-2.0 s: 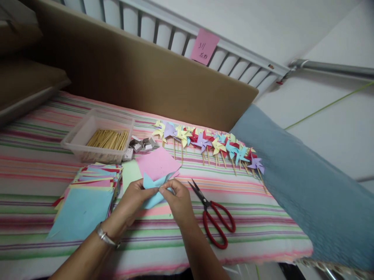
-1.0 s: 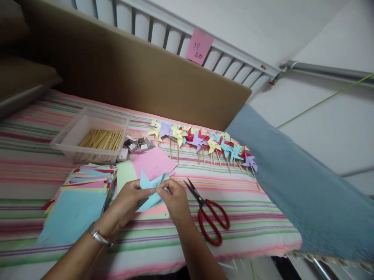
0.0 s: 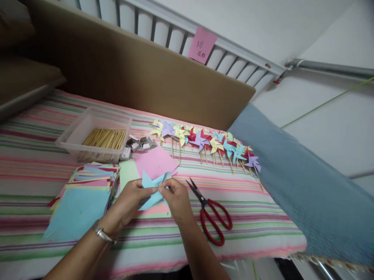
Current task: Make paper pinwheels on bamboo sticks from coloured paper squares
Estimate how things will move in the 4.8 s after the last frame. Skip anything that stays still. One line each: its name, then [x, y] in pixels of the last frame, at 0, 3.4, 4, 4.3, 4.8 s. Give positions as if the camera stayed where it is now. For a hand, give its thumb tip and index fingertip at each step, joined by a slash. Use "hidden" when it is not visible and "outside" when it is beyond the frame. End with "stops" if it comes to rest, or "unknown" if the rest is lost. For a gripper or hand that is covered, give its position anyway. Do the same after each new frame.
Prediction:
light blue paper pinwheel: [154, 191] [150, 193] [142, 187] [158, 193] [158, 193]
left hand: [160, 188]/[159, 185] [150, 197]/[153, 200] [143, 187]/[140, 186] [158, 191]/[157, 192] [158, 189]/[160, 191]
right hand: [161, 187]/[161, 189] [107, 139]/[110, 141] [165, 175]/[159, 178] [169, 184]/[165, 182] [169, 185]/[165, 186]

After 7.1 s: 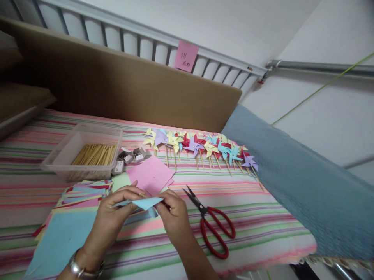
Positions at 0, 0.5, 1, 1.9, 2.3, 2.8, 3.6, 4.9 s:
light blue paper pinwheel: [146, 205] [146, 204] [146, 204] [146, 204] [146, 204] [146, 203] [140, 197] hidden
left hand: [141, 201]/[141, 202] [142, 201]/[142, 204] [143, 199]/[142, 202] [141, 200]/[142, 203] [142, 200]/[142, 203] [142, 200]/[142, 204] [138, 193]/[135, 195] unknown
right hand: [156, 202]/[151, 206] [157, 203]/[153, 212] [157, 204]/[153, 213] [157, 205]/[150, 210] [157, 204]/[148, 207] [157, 204]/[148, 207] [156, 204]/[150, 198] unknown

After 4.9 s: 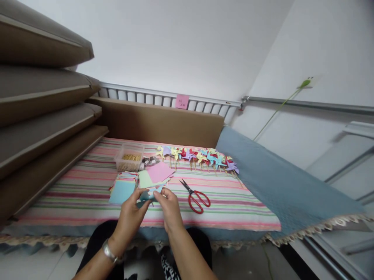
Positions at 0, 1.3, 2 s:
light blue paper pinwheel: [151, 194] [134, 203] [137, 202]
bamboo stick: hidden [149, 211] [152, 222]
left hand: [151, 199]/[150, 191] [137, 203]/[134, 198] [138, 204]/[134, 199]
right hand: [155, 190]/[155, 197] [151, 209]/[145, 197] [159, 233]/[155, 235]

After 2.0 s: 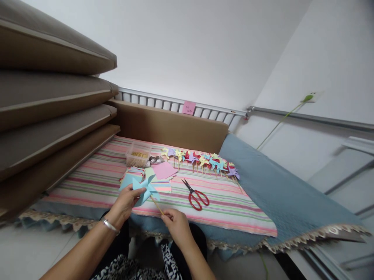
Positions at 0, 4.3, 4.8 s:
light blue paper pinwheel: [146, 188] [222, 168] [222, 168]
bamboo stick: [158, 206] [226, 181] [226, 181]
right hand: [163, 215]/[159, 217] [168, 179]/[169, 177] [163, 174]/[165, 173]

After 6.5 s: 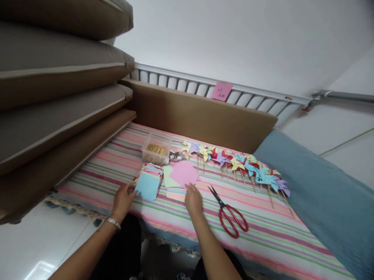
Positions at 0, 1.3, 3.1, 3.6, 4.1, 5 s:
light blue paper square: [147, 186] [149, 186] [165, 201] [171, 204] [170, 200] [151, 203]
red-handled scissors: [226, 210] [226, 210] [226, 210] [226, 210] [226, 210] [212, 245]
left hand: [137, 190]/[135, 186] [140, 190]/[138, 185] [163, 204]/[160, 204] [169, 203]/[168, 201] [173, 202]/[171, 196] [152, 203]/[151, 198]
right hand: [190, 192]/[186, 185] [160, 195]/[157, 191] [174, 197]/[177, 195] [178, 194]/[179, 193] [197, 194]/[196, 193] unknown

